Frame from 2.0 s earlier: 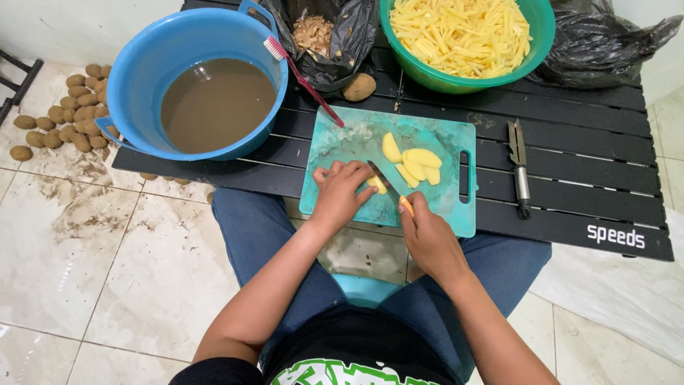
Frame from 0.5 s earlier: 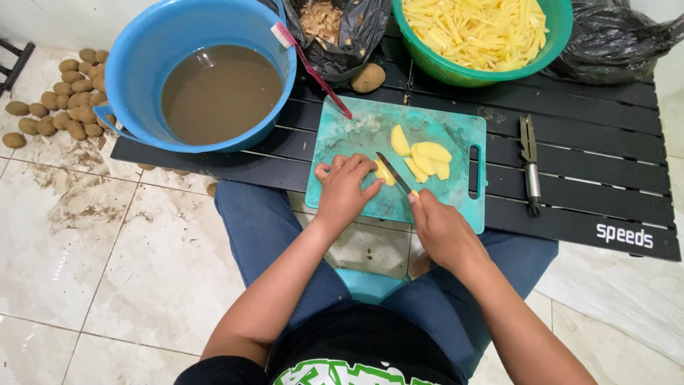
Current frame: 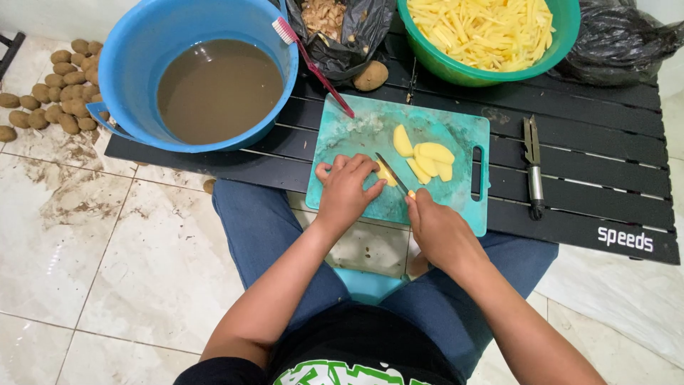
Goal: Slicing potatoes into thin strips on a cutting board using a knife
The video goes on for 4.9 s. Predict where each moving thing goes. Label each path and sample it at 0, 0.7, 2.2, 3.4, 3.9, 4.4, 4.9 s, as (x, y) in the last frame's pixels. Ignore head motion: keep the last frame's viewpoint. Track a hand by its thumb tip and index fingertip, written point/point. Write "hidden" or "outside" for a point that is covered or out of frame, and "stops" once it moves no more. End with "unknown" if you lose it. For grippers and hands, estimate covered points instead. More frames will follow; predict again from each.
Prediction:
orange-handled knife: (400, 182) (395, 182) (413, 212) (395, 193) (436, 207) (423, 193) (428, 200)
right hand: (407, 199)/(417, 213) (402, 197)/(409, 207) (424, 238)/(431, 248) (400, 209)/(410, 220) (451, 227)/(453, 242) (434, 211)/(440, 226) (434, 202)/(440, 223)

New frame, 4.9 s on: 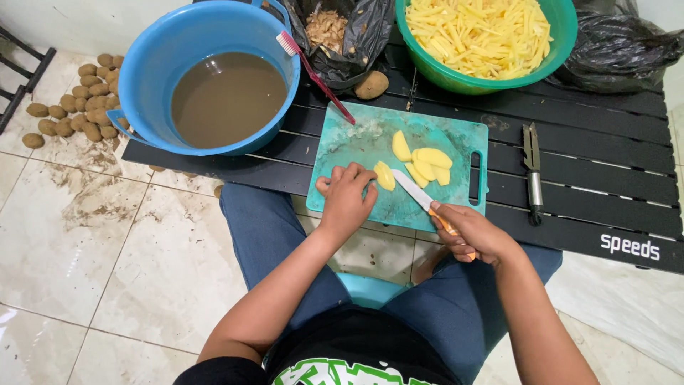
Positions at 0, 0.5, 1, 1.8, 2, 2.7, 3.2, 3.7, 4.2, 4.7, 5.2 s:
orange-handled knife: (425, 203) (413, 210) (463, 167) (497, 169) (477, 183) (435, 189) (403, 167) (397, 167) (427, 202) (402, 171) (403, 179)
potato slice: (384, 175) (391, 179) (443, 119) hidden hidden hidden hidden hidden hidden hidden hidden
potato slice: (401, 145) (401, 145) (401, 145) (401, 145) (406, 153) (382, 176) (390, 173) stops
left hand: (371, 187)/(372, 182) (376, 182)/(377, 171) (433, 131)/(438, 114) (425, 125)/(434, 113) (403, 158)/(411, 151) (381, 193)/(383, 168) (391, 191)/(382, 171) (391, 189)/(381, 169) (390, 188)/(381, 169) (386, 185)/(382, 175) (384, 183)/(382, 174)
right hand: (432, 205)/(437, 226) (418, 209)/(421, 232) (473, 159)/(466, 190) (507, 179)/(491, 201) (486, 192)/(474, 212) (442, 203)/(445, 216) (410, 179)/(419, 189) (405, 176)/(415, 186) (439, 217)/(445, 225) (412, 183)/(421, 189) (416, 193)/(421, 199)

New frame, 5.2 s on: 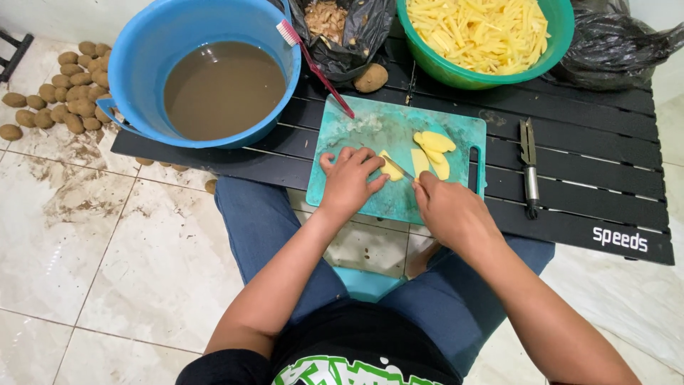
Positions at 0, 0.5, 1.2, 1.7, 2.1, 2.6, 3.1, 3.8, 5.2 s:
orange-handled knife: (404, 172) (430, 195) (406, 178) (435, 207) (404, 173) (413, 193) (424, 194) (404, 184) (420, 193)
right hand: (418, 186)/(421, 192) (448, 209)/(451, 215) (416, 193)/(423, 201) (454, 222)/(457, 224) (418, 186)/(422, 192) (424, 209)/(427, 206) (438, 212)/(444, 219) (411, 199)/(418, 202) (427, 192)/(427, 206)

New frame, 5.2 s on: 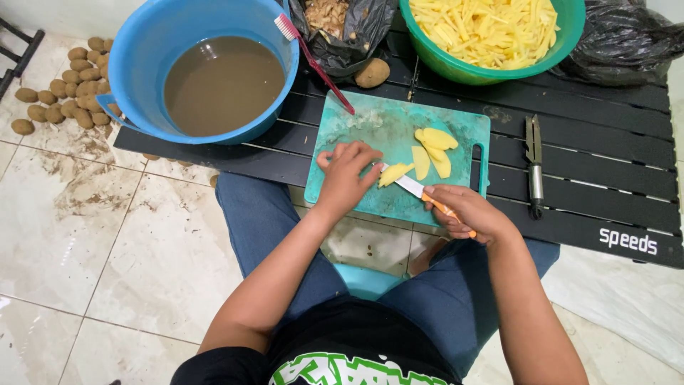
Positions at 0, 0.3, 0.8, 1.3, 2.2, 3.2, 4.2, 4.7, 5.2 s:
orange-handled knife: (420, 191) (465, 141) (499, 48) (510, 104) (488, 146) (483, 144) (409, 162) (404, 162) (432, 187)
potato slice: (394, 173) (445, 112) hidden hidden hidden hidden hidden hidden hidden
potato slice: (421, 161) (421, 161) (421, 161) (421, 161) (417, 155) (402, 154) (389, 161) stops
left hand: (381, 167)/(382, 159) (368, 155)/(368, 150) (370, 156)/(370, 152) (377, 164)/(375, 157) (420, 165)/(406, 148) (404, 155)/(404, 146) (388, 181)/(382, 160) (390, 178)/(381, 159) (385, 176)/(380, 158)
right hand: (427, 191)/(427, 205) (479, 142)/(470, 161) (500, 75)/(506, 57) (511, 132)/(513, 120) (485, 170)/(485, 160) (480, 172)/(482, 162) (421, 177)/(417, 164) (417, 176)/(410, 174) (446, 200)/(441, 191)

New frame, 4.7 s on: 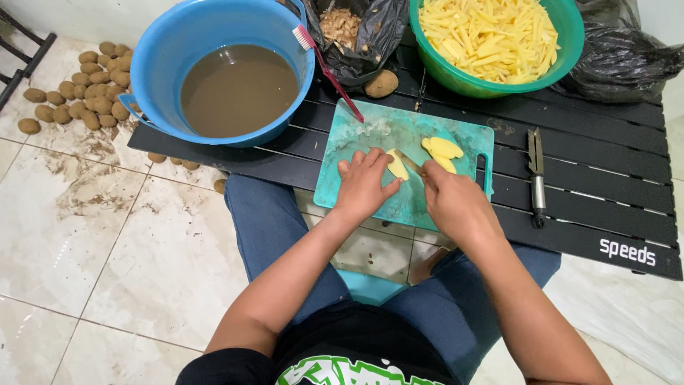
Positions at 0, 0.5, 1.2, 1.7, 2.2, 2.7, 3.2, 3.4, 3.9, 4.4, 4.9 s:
orange-handled knife: (415, 167) (441, 190) (423, 193) (417, 167) (419, 185) (423, 171) (408, 173) (423, 198) (404, 167) (415, 194) (459, 186)
left hand: (398, 183)/(390, 164) (393, 181)/(389, 163) (393, 179)/(388, 166) (391, 178)/(386, 165) (392, 176)/(386, 164) (389, 175)/(385, 168) (389, 174)/(384, 167) (389, 176)/(384, 168) (388, 174)/(384, 169) (388, 174)/(383, 169) (380, 168)/(385, 165)
right hand: (427, 180)/(420, 178) (455, 204)/(450, 195) (439, 210)/(431, 205) (432, 180)/(426, 173) (432, 201)/(426, 200) (438, 187)/(433, 178) (422, 190)/(416, 186) (441, 221)/(434, 212) (416, 182)/(412, 175) (431, 216)/(426, 206) (476, 187)/(470, 186)

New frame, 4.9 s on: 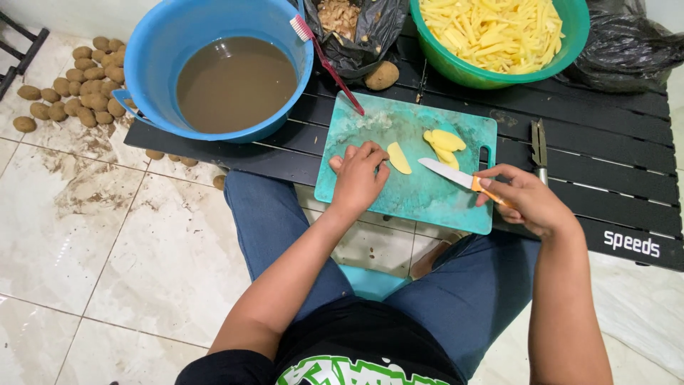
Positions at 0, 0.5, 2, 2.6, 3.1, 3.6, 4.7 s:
orange-handled knife: (463, 180) (431, 173) (450, 173) stops
handful of potato strips: hidden hidden hidden (520, 14) outside hidden hidden
left hand: (382, 163)/(387, 159) (380, 160)/(385, 156) (543, 31)/outside (486, 21)/outside outside outside (508, 66)/(510, 64)
right hand: (480, 181)/(474, 180) (446, 175)/(437, 168) (473, 187)/(459, 178) stops

